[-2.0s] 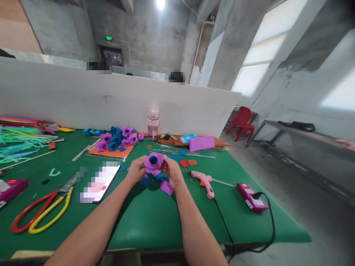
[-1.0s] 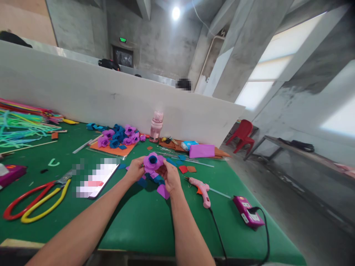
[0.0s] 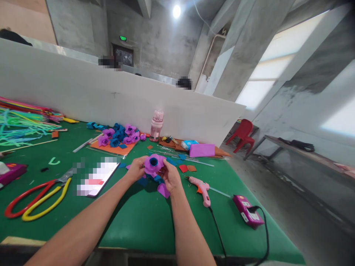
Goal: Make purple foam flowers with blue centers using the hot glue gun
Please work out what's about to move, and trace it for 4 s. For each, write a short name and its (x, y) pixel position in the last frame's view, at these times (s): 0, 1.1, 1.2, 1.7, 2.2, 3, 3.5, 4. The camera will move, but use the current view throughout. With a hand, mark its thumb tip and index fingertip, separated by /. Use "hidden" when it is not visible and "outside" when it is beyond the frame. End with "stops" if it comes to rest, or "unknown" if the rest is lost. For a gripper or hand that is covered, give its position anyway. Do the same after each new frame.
purple foam flower with blue center: (154, 163) (146, 151) (141, 145) (152, 151) (146, 147) (147, 149) (146, 149) (161, 160)
purple foam petal layer: (154, 171) (158, 165) (157, 165) (156, 169) (157, 166) (157, 170) (157, 168) (164, 181)
left hand: (152, 167)/(154, 168) (150, 158)/(151, 158) (148, 155)/(149, 155) (158, 169)/(154, 168) (156, 163)/(151, 161) (159, 165)/(154, 162) (158, 164)/(152, 162) (166, 179)/(163, 175)
right hand: (163, 159)/(161, 163) (166, 158)/(163, 162) (165, 160)/(162, 163) (161, 163)/(159, 172) (144, 181)/(148, 173) (147, 198)/(155, 190) (162, 207)/(156, 210) unknown

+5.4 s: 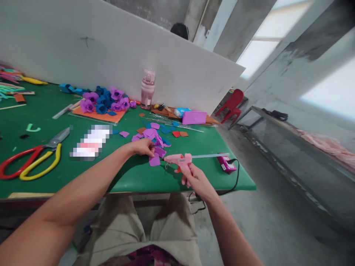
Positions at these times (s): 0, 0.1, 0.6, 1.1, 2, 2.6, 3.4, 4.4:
pink hot glue gun: (181, 161) (177, 160) (172, 160) (171, 160) (172, 159) (174, 160) (174, 160) (178, 159)
right hand: (181, 167)/(178, 169) (178, 167)/(175, 169) (172, 167)/(171, 170) (172, 167)/(172, 171) (173, 166)/(173, 170) (175, 166)/(175, 169) (176, 167)/(175, 171) (179, 166)/(178, 170)

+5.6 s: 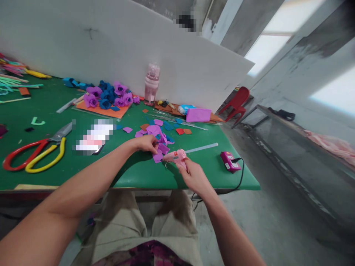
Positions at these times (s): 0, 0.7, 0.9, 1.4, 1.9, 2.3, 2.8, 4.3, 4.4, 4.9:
purple foam flower with blue center: (155, 132) (155, 132) (155, 132) (155, 132) (156, 124) (154, 120) (147, 108) (156, 119) (157, 119) (159, 121)
purple foam petal layer: (160, 151) (160, 152) (160, 152) (160, 152) (161, 143) (158, 141) (159, 125) (165, 124) stops
pink hot glue gun: (177, 157) (180, 156) (177, 158) (192, 156) (191, 146) stops
left hand: (157, 154)/(154, 151) (157, 154)/(154, 151) (157, 154)/(154, 151) (159, 154)/(155, 150) (158, 140)/(155, 137) (154, 135)/(152, 135) (149, 118)/(148, 119) (161, 130)/(158, 130) (162, 131)/(159, 130) (163, 133)/(160, 132)
right hand: (178, 164)/(178, 166) (181, 163)/(180, 166) (178, 165)/(178, 169) (192, 160)/(190, 161) (194, 146)/(195, 153) (160, 135)/(159, 135) (168, 123)/(167, 125) stops

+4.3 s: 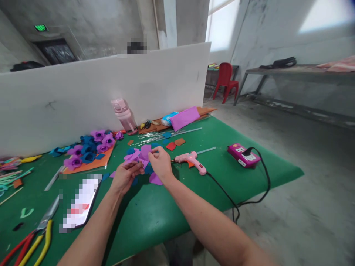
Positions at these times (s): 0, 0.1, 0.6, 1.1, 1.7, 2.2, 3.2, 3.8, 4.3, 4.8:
purple foam flower with blue center: (132, 155) (134, 155) (136, 156) (137, 156) (136, 155) (136, 158) (137, 157) (136, 154) (137, 154) (142, 150)
purple foam petal layer: (144, 155) (144, 155) (145, 155) (144, 156) (143, 156) (138, 164) (139, 165) (139, 159) (139, 159) (142, 158)
right hand: (150, 154)/(150, 154) (150, 154)/(150, 154) (149, 153)/(149, 155) (148, 154)/(148, 155) (148, 155)/(146, 153) (140, 156)/(138, 156) (143, 159)/(139, 155) (141, 161)/(141, 156) (138, 162)/(140, 157) (144, 156)/(147, 155)

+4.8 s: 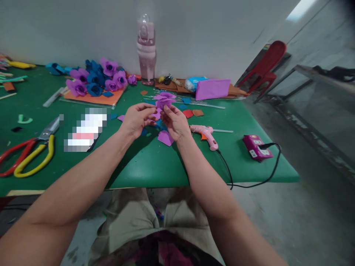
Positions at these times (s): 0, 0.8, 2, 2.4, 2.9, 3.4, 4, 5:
purple foam flower with blue center: (164, 99) (158, 104) (156, 101) (155, 101) (154, 101) (152, 101) (155, 102) (159, 104)
right hand: (163, 107)/(166, 107) (158, 109)/(160, 109) (157, 110)/(161, 106) (156, 111)/(160, 106) (157, 113)/(158, 106) (157, 115)/(150, 107) (162, 105)/(159, 104) (164, 110)/(162, 108)

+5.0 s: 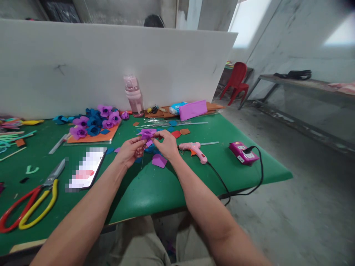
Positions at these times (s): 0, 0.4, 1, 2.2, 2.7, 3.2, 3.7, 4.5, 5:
purple foam flower with blue center: (148, 134) (147, 135) (148, 134) (144, 132) (144, 133) (143, 134) (141, 133) stops
pink hot glue gun: (194, 149) (194, 149) (194, 149) (194, 149) (194, 149) (194, 149) (192, 148) (187, 144) (169, 140)
right hand: (153, 138)/(151, 137) (153, 139)/(151, 139) (153, 139)/(152, 138) (156, 136)/(152, 136) (150, 140)/(146, 138) (160, 136)/(153, 134) (200, 151)/(200, 153) (188, 147)/(186, 152) (166, 148)/(168, 148)

